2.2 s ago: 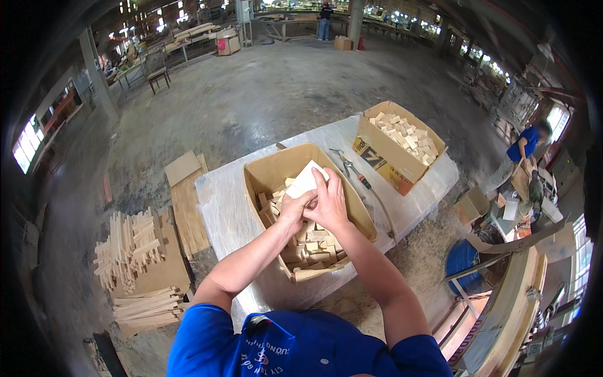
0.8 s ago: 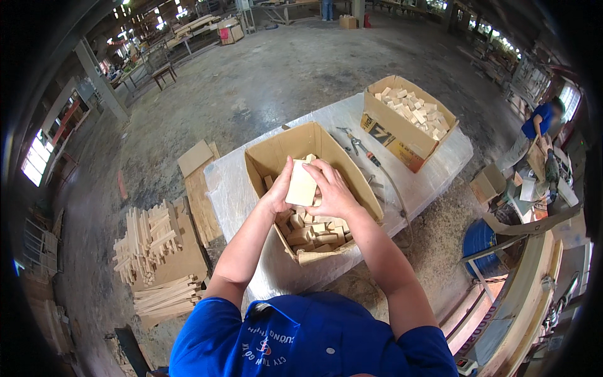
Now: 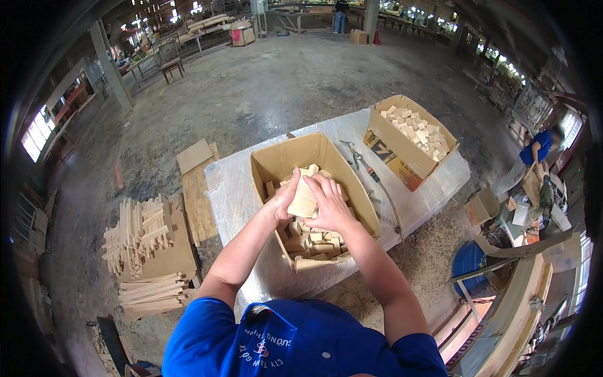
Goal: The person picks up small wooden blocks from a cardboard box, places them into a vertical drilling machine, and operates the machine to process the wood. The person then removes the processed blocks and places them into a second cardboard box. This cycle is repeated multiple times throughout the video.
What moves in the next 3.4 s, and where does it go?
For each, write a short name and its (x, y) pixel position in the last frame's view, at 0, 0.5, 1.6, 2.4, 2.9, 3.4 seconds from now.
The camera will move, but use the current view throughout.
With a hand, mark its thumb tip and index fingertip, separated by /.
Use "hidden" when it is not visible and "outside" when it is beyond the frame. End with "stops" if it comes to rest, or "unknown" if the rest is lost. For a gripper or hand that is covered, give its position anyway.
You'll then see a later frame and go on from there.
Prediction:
stack of pale wooden blocks: (303, 197) (306, 196) (307, 182) (403, 151) hidden hidden
left hand: (297, 167)/(318, 181) (310, 183)/(313, 182) (308, 198)/(309, 178) (310, 166)/(311, 165) (378, 217)/(380, 199) (381, 216)/(382, 199)
right hand: (309, 218)/(306, 176) (307, 214)/(306, 174) (306, 210)/(303, 171) (379, 178)/(413, 128) unknown

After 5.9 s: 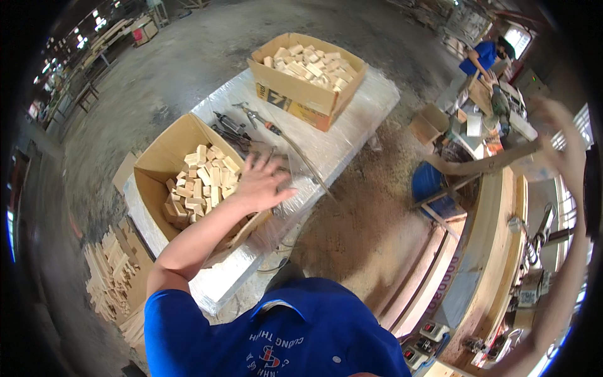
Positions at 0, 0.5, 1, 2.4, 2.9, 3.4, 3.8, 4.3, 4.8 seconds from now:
air blow gun with hose: (261, 120) (267, 122) (271, 121) (504, 227) (497, 218) (493, 227) (500, 223) (482, 217) (472, 292)
left hand: (292, 188)/(285, 172) (308, 189)/(298, 184) (308, 188)/(299, 181) (283, 198)/(281, 193) (286, 194)/(285, 191) (292, 192)/(289, 189) (293, 191)/(289, 189) (291, 189)/(287, 188) (289, 186)/(285, 185)

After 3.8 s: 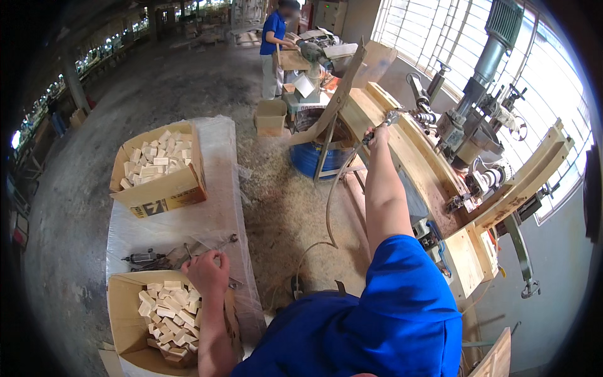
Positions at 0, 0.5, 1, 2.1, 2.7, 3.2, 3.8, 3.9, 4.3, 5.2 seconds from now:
air blow gun with hose: (377, 130) (362, 141) (408, 186) (545, 199) (546, 207) (546, 198) (535, 184) (534, 184) (533, 189) (516, 201)
left hand: (223, 256)/(219, 258) (220, 257)/(218, 259) (217, 256)/(215, 258) (228, 304)/(211, 280) (237, 346)/(219, 326) unknown
right hand: (388, 123)/(381, 127) (369, 131)/(362, 137) (421, 184)/(407, 181) (539, 189)/(537, 189) (536, 192)/(540, 195) (530, 170)/(534, 181) (524, 187)/(529, 169) (524, 189)/(527, 171) (532, 194)/(531, 177) (515, 199)/(513, 176)

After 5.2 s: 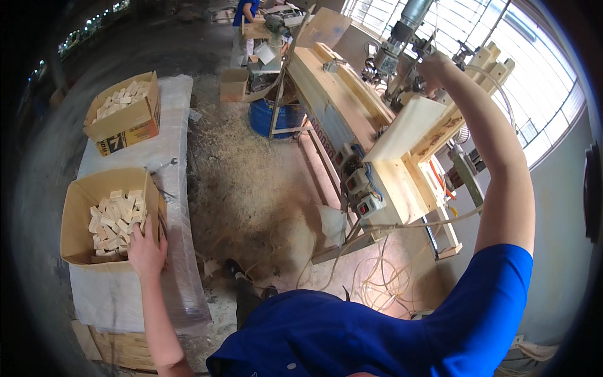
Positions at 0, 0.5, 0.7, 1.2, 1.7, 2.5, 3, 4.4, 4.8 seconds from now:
air blow gun with hose: (421, 83) (365, 160) (357, 267) (373, 275) (361, 300) (384, 277) (401, 261) (167, 158) (229, 188)
left hand: (159, 239)/(146, 215) (158, 238)/(145, 216) (157, 239)/(144, 217) (155, 235)/(144, 218) (162, 238)/(152, 221) (166, 224)/(157, 206) (184, 209)/(168, 197) (122, 190)/(117, 168) (127, 185)/(119, 169)
right hand: (434, 97)/(429, 80) (380, 174)/(388, 169) (366, 272)/(359, 275) (381, 273)/(367, 272) (364, 303)/(350, 305) (386, 274)/(393, 279) (390, 238)/(385, 242) (174, 151)/(170, 158) (220, 176)/(224, 184)

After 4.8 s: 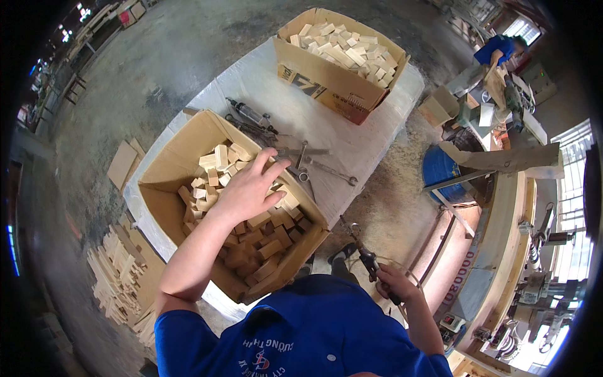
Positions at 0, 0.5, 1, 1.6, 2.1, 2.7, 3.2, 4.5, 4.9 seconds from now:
air blow gun with hose: (368, 260) (364, 241) (403, 207) (353, 156) (278, 124) (299, 164) stops
left hand: (280, 194)/(285, 164) (280, 189)/(284, 155) (269, 175)/(271, 143) (250, 168)/(229, 141) (241, 180)/(237, 165) (245, 192)/(233, 169) (250, 194)/(241, 177) (222, 147)/(227, 129) (218, 145)/(228, 131)
right hand: (376, 273)/(371, 277) (374, 258)/(367, 257) (402, 205)/(398, 202) (358, 163)/(353, 158) (275, 113)/(271, 106) (266, 186)/(259, 170) (275, 200)/(272, 187) (247, 141)/(246, 133) (246, 143)/(245, 133)

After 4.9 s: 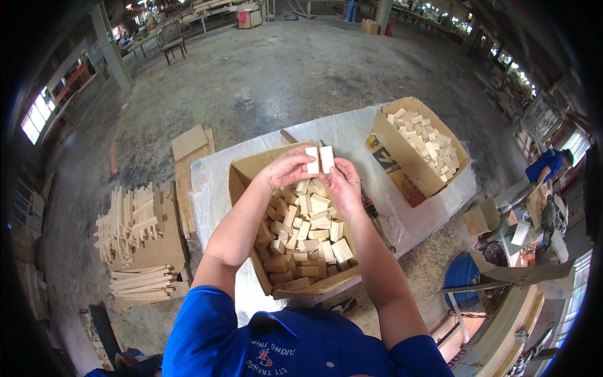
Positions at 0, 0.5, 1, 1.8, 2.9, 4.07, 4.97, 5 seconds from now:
bunch of small wooden blocks: (319, 159) (305, 150) (297, 147) (313, 160) (316, 165) (403, 330) (393, 354) (393, 355)
single small wooden block: hidden hidden hidden hidden hidden (369, 233) (395, 325) (397, 325)
left hand: (314, 157)/(324, 153) (310, 147)/(315, 144) (305, 143)/(308, 138) (318, 158)/(320, 151) (294, 164)/(285, 171) (360, 224)/(381, 217) (395, 325)/(402, 320) (399, 322)/(406, 318)
right hand: (332, 167)/(334, 161) (314, 184)/(318, 180) (317, 200)/(316, 194) (326, 169)/(332, 156) (308, 182)/(330, 153) (395, 347)/(407, 319) (390, 373)/(398, 341) (392, 374)/(400, 341)

